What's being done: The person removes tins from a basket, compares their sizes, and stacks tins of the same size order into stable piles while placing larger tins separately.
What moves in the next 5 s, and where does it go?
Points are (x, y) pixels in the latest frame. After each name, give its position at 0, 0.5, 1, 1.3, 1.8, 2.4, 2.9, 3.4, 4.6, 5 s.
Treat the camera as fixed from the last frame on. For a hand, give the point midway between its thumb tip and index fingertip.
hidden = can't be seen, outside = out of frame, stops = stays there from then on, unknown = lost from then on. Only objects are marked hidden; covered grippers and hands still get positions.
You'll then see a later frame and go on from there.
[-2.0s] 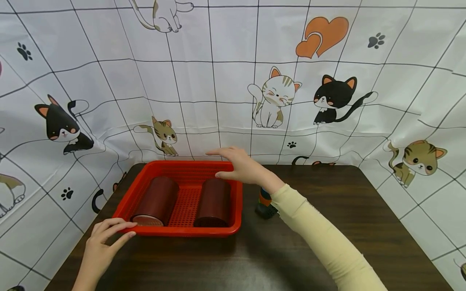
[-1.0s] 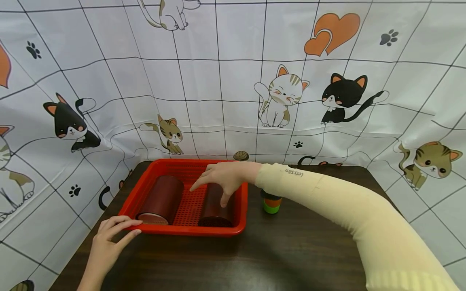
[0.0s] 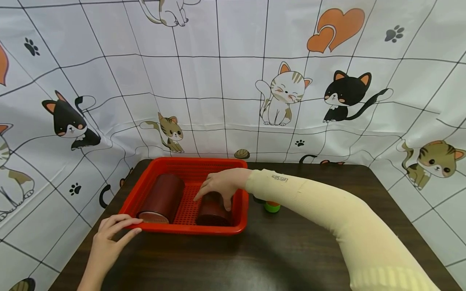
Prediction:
maroon tin with maroon top: (214, 205) (210, 205) (206, 205) (204, 205) (202, 205) (201, 206) (199, 201) (200, 187) (221, 170) (240, 162)
right hand: (208, 205) (205, 207) (200, 209) (200, 212) (198, 212) (195, 214) (191, 198) (192, 183) (219, 159) (238, 151)

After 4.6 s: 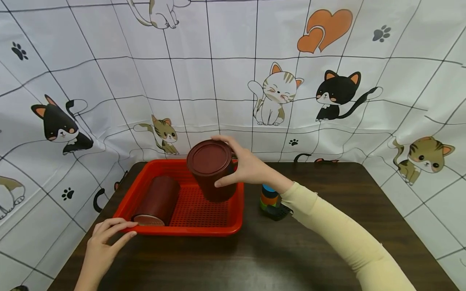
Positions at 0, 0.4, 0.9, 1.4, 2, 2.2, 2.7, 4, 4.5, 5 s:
maroon tin with maroon top: (213, 171) (231, 162) (251, 157) (277, 153) (307, 154) (309, 156) (309, 162) (304, 178) (303, 186) (305, 190)
right hand: (212, 160) (231, 152) (254, 145) (281, 141) (311, 144) (313, 146) (312, 151) (307, 171) (307, 177) (307, 181)

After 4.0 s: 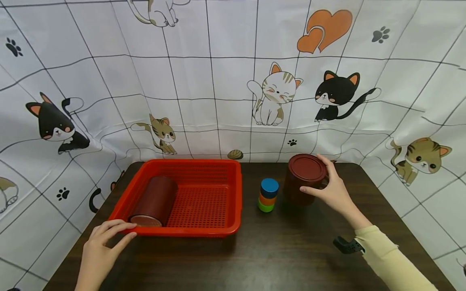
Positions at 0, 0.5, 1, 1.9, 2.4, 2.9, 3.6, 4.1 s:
maroon tin with maroon top: (304, 179) (302, 186) (304, 190) (304, 192) (305, 193) (304, 193) stops
right hand: (306, 171) (306, 177) (306, 181) (306, 183) (307, 183) (307, 183) (307, 183) (314, 173)

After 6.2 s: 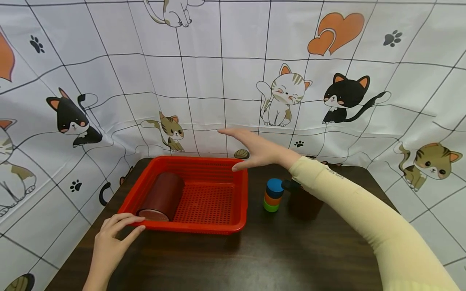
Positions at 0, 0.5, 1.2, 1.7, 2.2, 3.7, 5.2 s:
maroon tin with white lid: (162, 197) (162, 197) (162, 197) (162, 197) (164, 202) (177, 203) (183, 193)
right hand: (222, 150) (195, 158) (165, 183) (160, 199) (161, 202) (172, 208) (172, 194)

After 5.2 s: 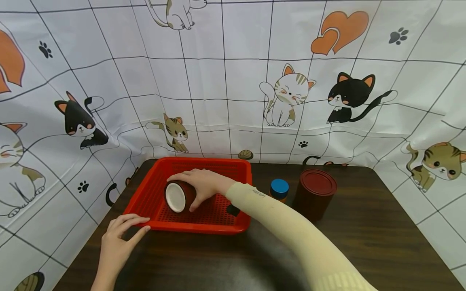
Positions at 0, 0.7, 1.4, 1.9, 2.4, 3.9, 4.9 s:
maroon tin with white lid: (186, 194) (188, 180) (198, 172) (212, 170) (220, 166) (308, 157) (337, 161)
right hand: (176, 194) (180, 173) (196, 159) (212, 153) (221, 151) (316, 144) (346, 151)

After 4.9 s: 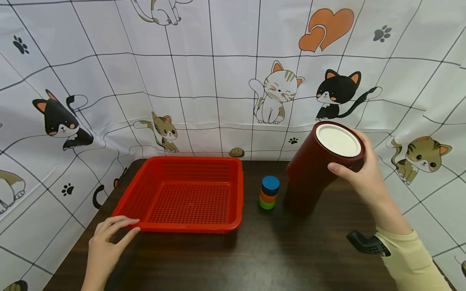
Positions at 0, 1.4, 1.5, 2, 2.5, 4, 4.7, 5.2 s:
maroon tin with white lid: (325, 157) (365, 162) (365, 162) (362, 168) (357, 177) (344, 190) stops
right hand: (334, 147) (375, 153) (374, 154) (369, 161) (361, 169) (348, 180) stops

